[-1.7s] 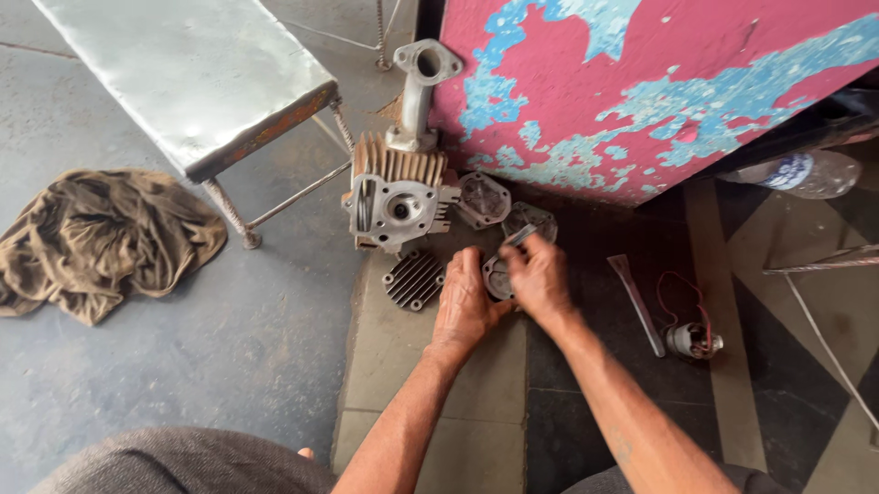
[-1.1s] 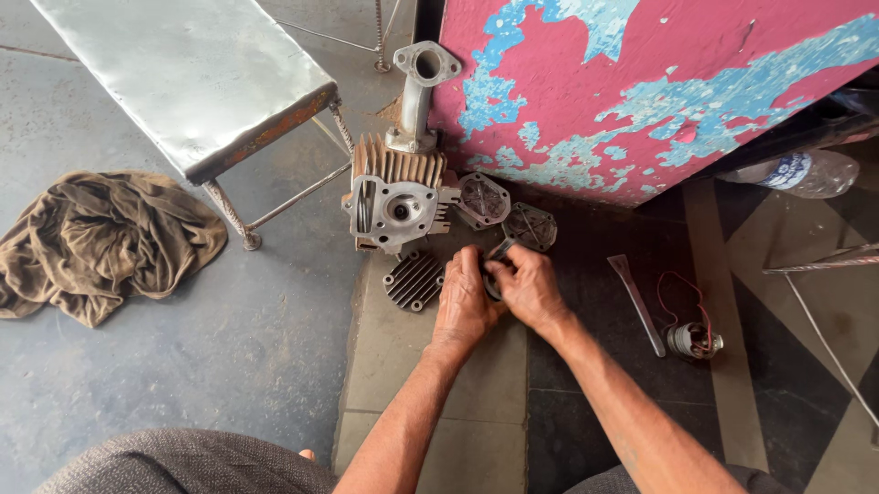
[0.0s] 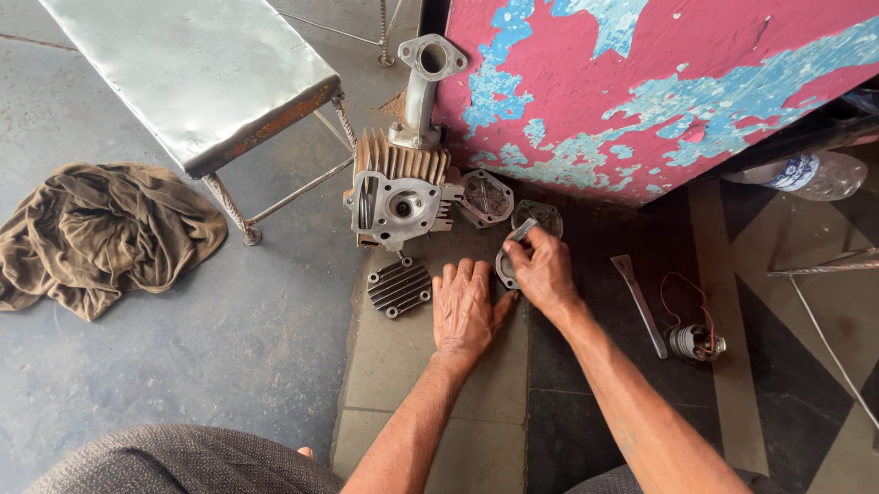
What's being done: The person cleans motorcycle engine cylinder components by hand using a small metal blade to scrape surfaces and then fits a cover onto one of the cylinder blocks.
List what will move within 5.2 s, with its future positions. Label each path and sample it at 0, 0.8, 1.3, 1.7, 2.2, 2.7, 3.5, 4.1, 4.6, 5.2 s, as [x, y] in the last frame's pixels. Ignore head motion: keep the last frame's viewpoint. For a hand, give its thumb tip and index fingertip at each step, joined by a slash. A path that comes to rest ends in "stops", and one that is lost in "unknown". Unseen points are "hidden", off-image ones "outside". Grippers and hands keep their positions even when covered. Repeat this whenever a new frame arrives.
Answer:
small metal scraper blade: [521, 232] [531, 238] [523, 238] [528, 234] [521, 237] [520, 240] [589, 255] [574, 254] [564, 245] [568, 248]
finned metal engine cover: [512, 268] [513, 271] [510, 272] [511, 271] [510, 273] [510, 274] [527, 274] stops
left hand: [511, 298]/[486, 275] [520, 300]/[495, 262] [522, 298]/[494, 261] [519, 300]/[492, 260] [521, 301]/[494, 262] [521, 301]/[493, 262] [532, 308]/[500, 242] [531, 315]/[499, 261] stops
right hand: [508, 244]/[512, 243] [516, 244]/[520, 245] [511, 247]/[517, 247] [514, 244]/[518, 244] [508, 246]/[515, 246] [508, 251]/[517, 252] [575, 259]/[575, 257] [556, 258]/[557, 261] [549, 253]/[547, 256] [552, 250]/[553, 253]

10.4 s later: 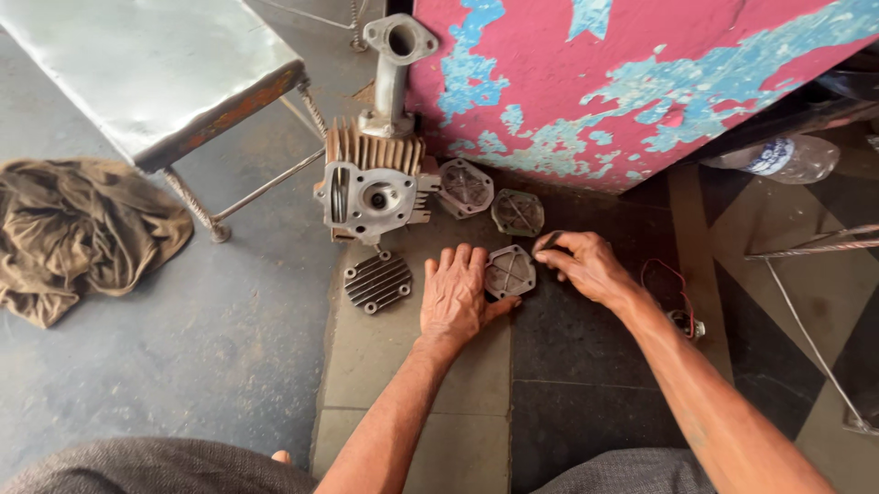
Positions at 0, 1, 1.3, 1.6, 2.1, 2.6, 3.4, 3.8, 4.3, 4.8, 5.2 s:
small metal scraper blade: [549, 242] [555, 260] [556, 258] [557, 262] [573, 281] [557, 285] [575, 289] [609, 305] [629, 308] stops
finned metal engine cover: [510, 273] [506, 272] [507, 273] [506, 274] [508, 276] [510, 272] [511, 273] [542, 276] stops
left hand: [514, 304]/[484, 263] [510, 304]/[480, 263] [511, 305]/[480, 262] [511, 306]/[480, 262] [503, 311]/[485, 255] [508, 310]/[484, 261] [511, 314]/[486, 262] [452, 245]/[522, 264] [310, 415]/[311, 337] [314, 352]/[305, 303] [388, 414]/[388, 364]
right hand: [537, 253]/[534, 251] [538, 275]/[535, 274] [537, 273]/[534, 271] [535, 276]/[532, 271] [540, 282]/[539, 282] [520, 289]/[518, 289] [534, 290]/[530, 289] [573, 303]/[560, 298] [589, 296]/[581, 296] [591, 299]/[584, 298] [573, 287]/[574, 287]

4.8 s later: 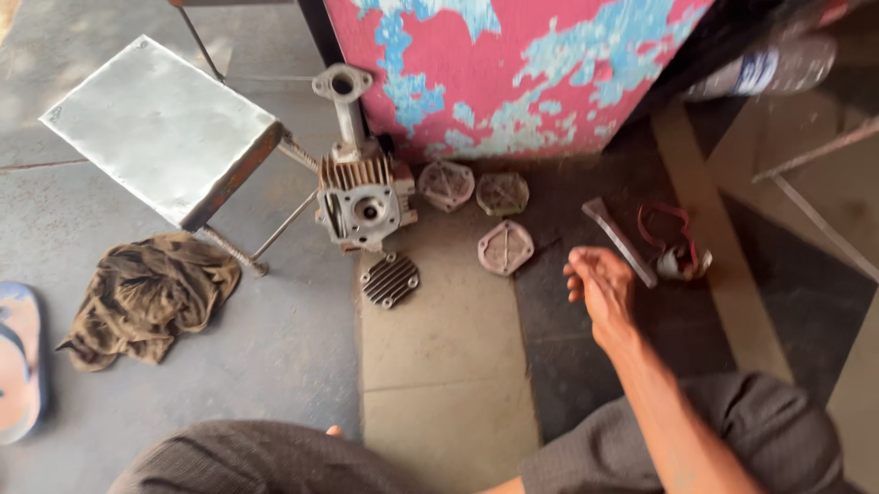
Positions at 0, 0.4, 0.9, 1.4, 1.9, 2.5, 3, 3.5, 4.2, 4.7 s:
finned metal engine cover: [505, 248] [505, 248] [497, 273] [476, 238] [523, 243] [507, 255] [518, 257] [511, 302] [501, 313] [499, 302]
finned metal engine cover: [390, 280] [390, 280] [390, 280] [390, 280] [390, 280] [390, 280] [402, 286] [396, 287] [379, 297] [379, 297]
left hand: [308, 331]/[302, 299] [374, 372]/[374, 336] [306, 279]/[296, 246] [235, 219]/[216, 201] [192, 233]/[168, 212] [412, 333]/[391, 306] [413, 316]/[378, 278] [409, 313]/[372, 275] [496, 350]/[465, 293] [506, 313]/[482, 283]
right hand: [575, 257]/[572, 257] [559, 249]/[563, 249] [517, 288]/[526, 278] [477, 256]/[487, 239] [534, 259]/[548, 238] [513, 265]/[521, 244] [524, 265]/[535, 252] [526, 319]/[517, 301] [539, 324]/[538, 293] [528, 295]/[523, 278]

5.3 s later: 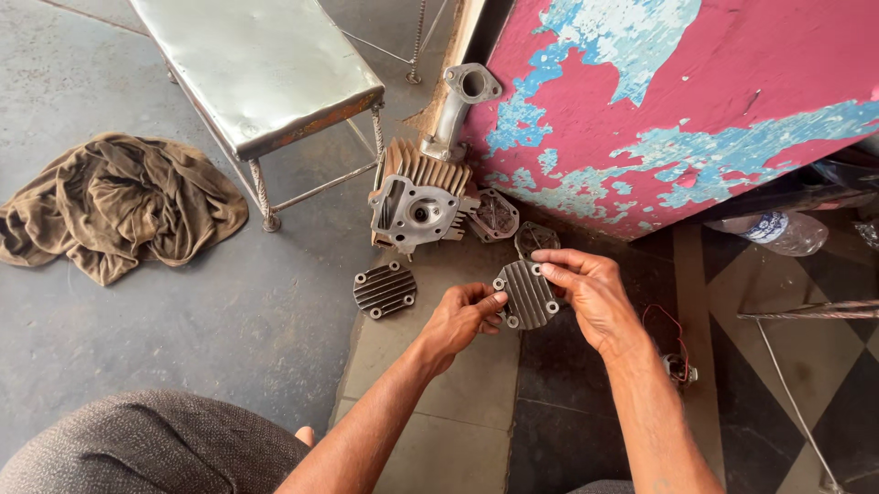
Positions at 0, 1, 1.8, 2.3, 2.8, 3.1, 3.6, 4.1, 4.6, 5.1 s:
small metal scraper blade: [560, 290] [560, 290] [512, 288] [505, 290] [495, 286] [495, 287] [499, 299] [497, 294] [505, 296] [500, 281]
finned metal engine cover: [526, 294] [479, 296] [481, 288] [479, 288] [475, 286] [476, 286] [477, 288] [479, 287] [482, 282] [480, 279]
left hand: [505, 295]/[506, 305] [466, 291]/[459, 272] [481, 320]/[463, 257] [477, 319]/[461, 260] [474, 320]/[458, 260] [476, 320]/[460, 260] [474, 318]/[458, 257] [475, 319]/[459, 257] [475, 311]/[459, 258] [476, 307]/[460, 254]
right hand: [544, 268]/[536, 257] [573, 306]/[576, 280] [521, 304]/[522, 300] [511, 302]/[513, 301] [500, 299]/[503, 302] [499, 302]/[503, 307] [500, 309]/[504, 309] [499, 306]/[504, 307] [503, 308]/[508, 310] [501, 298]/[506, 298]

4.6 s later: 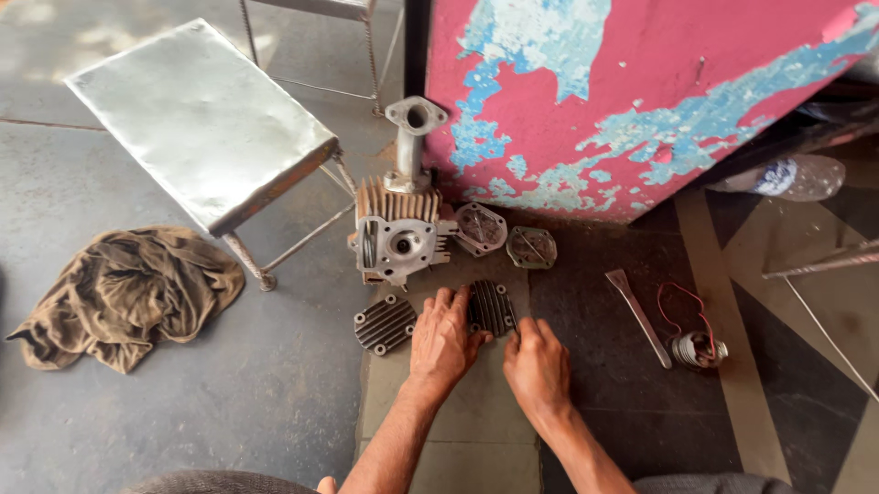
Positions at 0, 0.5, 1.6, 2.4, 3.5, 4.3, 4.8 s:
small metal scraper blade: [514, 320] [508, 305] [508, 307] [507, 303] hidden hidden hidden
right hand: [514, 333]/[519, 334] [510, 322]/[516, 321] [514, 316]/[518, 316] [509, 320]/[514, 321] [504, 314]/[510, 311] [506, 323]/[512, 327] [508, 318]/[513, 315]

